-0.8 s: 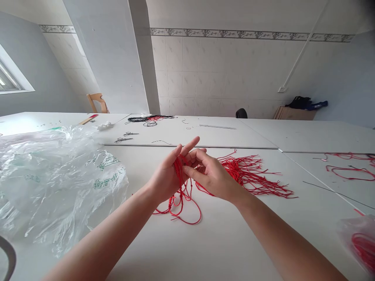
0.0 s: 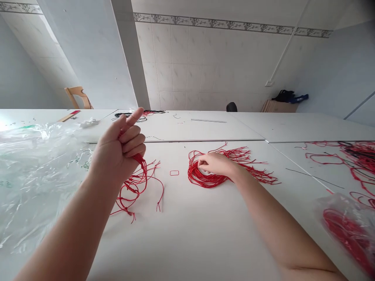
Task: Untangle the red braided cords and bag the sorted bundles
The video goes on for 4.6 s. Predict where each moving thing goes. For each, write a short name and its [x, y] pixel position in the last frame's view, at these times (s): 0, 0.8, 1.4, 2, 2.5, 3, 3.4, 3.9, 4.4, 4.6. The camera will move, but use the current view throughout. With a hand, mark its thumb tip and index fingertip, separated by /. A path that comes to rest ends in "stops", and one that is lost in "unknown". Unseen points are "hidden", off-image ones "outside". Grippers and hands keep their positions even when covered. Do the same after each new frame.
bundle of knotted red cords: [136, 181] [146, 181] [147, 181] [148, 180] [148, 181] [150, 182] [161, 187] stops
red braided cord: hidden hidden hidden hidden [214, 148] [273, 134] [241, 167] [272, 154] [245, 170] [236, 176]
left hand: [127, 120]/[138, 108] [141, 126]/[145, 121] [145, 130]/[147, 124] [145, 129]/[146, 124] [144, 129]/[145, 123] [149, 130]/[150, 126] [185, 160]/[191, 168] [194, 174]/[195, 179] [190, 170]/[192, 177] [183, 163]/[190, 169]
right hand: [205, 166]/[208, 169] [228, 158]/[222, 161] [199, 166]/[195, 168] [196, 168]/[193, 170] [212, 141]/[212, 142] [290, 100]/[288, 103] [244, 144]/[245, 145] [277, 134]/[275, 137] unknown

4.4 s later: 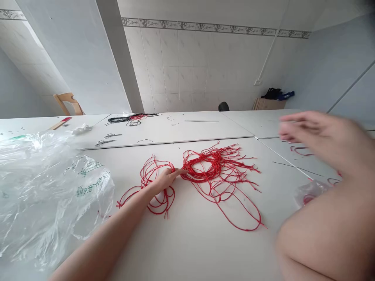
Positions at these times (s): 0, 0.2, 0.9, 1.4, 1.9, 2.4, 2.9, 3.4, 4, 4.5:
bundle of knotted red cords: [155, 187] [155, 185] [157, 187] [155, 188] [163, 188] [163, 189] [163, 189] [167, 188] stops
red braided cord: [231, 166] [223, 172] [233, 186] [239, 159] [204, 140] [201, 139] [199, 139] [202, 150] [176, 173] [177, 177]
left hand: [184, 170]/[186, 177] [177, 164]/[184, 169] [181, 168]/[187, 174] [179, 167]/[185, 172] [174, 152]/[183, 158] [172, 149]/[185, 151] [174, 155]/[180, 156] [174, 152]/[187, 160] [167, 149]/[178, 142] [170, 146]/[187, 145]

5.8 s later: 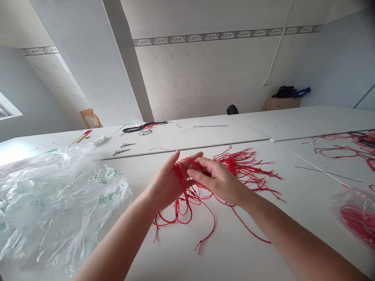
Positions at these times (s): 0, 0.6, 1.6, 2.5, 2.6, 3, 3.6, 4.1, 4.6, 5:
bundle of knotted red cords: [185, 195] [185, 196] [185, 195] [151, 190] [151, 189] [153, 190] [155, 194] [168, 193] [183, 194] [182, 197]
red braided cord: hidden hidden hidden [225, 199] [225, 198] [249, 131] [240, 141] [234, 153] [225, 145] [219, 145]
left hand: [181, 149]/[205, 156] [181, 149]/[204, 154] [184, 153]/[199, 155] [131, 135]/[130, 128] [131, 137]/[130, 131] [134, 139]/[133, 134] [148, 142]/[148, 141] [179, 151]/[183, 157] [198, 165]/[201, 173] [195, 158]/[198, 167]
right hand: [188, 171]/[185, 175] [187, 172]/[186, 178] [188, 180]/[187, 177] [230, 197]/[226, 195] [226, 193]/[226, 191] [258, 121]/[259, 126] [249, 123]/[249, 130] [237, 130]/[242, 142] [242, 127]/[244, 135] [239, 129]/[240, 137]

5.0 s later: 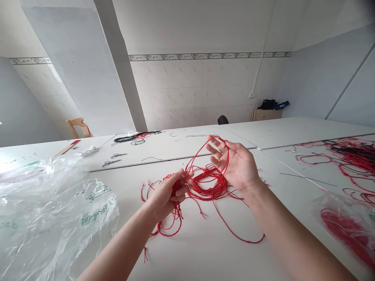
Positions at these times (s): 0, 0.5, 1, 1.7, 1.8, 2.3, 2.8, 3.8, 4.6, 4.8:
bundle of knotted red cords: [173, 209] [167, 206] [165, 204] [160, 201] [160, 203] [138, 201] [143, 205] [158, 211] [166, 211] [165, 209]
red braided cord: [208, 156] [203, 153] [212, 154] [185, 177] [182, 178] hidden hidden hidden hidden hidden
red braided cord: [239, 222] [239, 222] [239, 222] [239, 222] [239, 222] [239, 222] [239, 222] [221, 188] [197, 204] [190, 196]
left hand: [186, 169]/[190, 178] [180, 166]/[186, 175] [174, 164]/[176, 167] [162, 161]/[166, 156] [160, 160]/[166, 154] [110, 146]/[119, 132] [122, 148]/[124, 144] [167, 161]/[171, 167] [187, 172]/[188, 184] [189, 173]/[187, 180]
right hand: [225, 142]/[226, 149] [213, 151]/[219, 143] [233, 132]/[216, 146] [200, 169]/[198, 162] [201, 178]/[203, 177] [228, 190]/[230, 191] [222, 195]/[215, 195] [216, 161]/[224, 170] [196, 173]/[201, 183] [196, 175]/[197, 180]

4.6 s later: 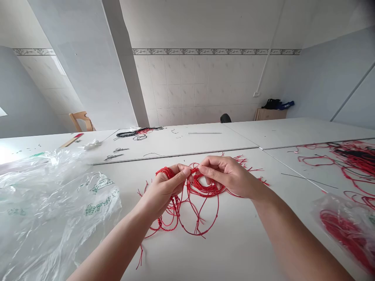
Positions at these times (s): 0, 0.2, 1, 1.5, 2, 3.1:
red braided cord: [199, 199] [192, 191] [191, 189] [189, 189] [201, 152] [180, 182]
left hand: [190, 168]/[190, 179] [191, 169]/[189, 176] [191, 170]/[191, 169] [190, 169]/[189, 170] [175, 160]/[176, 167] [171, 157]/[177, 153]
right hand: [199, 168]/[203, 179] [198, 171]/[199, 176] [200, 171]/[199, 174] [201, 170]/[200, 173] [229, 143]/[233, 150] [186, 178]/[187, 175]

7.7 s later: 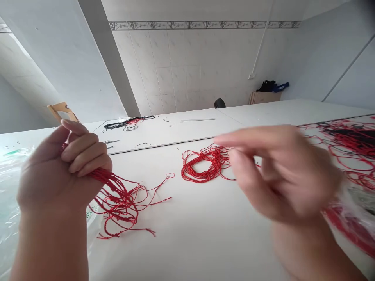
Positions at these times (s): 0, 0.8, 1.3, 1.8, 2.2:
red braided cord: hidden hidden hidden [217, 147] [260, 140]
left hand: [77, 128]/[64, 127] [79, 131]/[63, 119] [83, 130]/[73, 133] [81, 128]/[70, 133] [89, 131]/[75, 133]

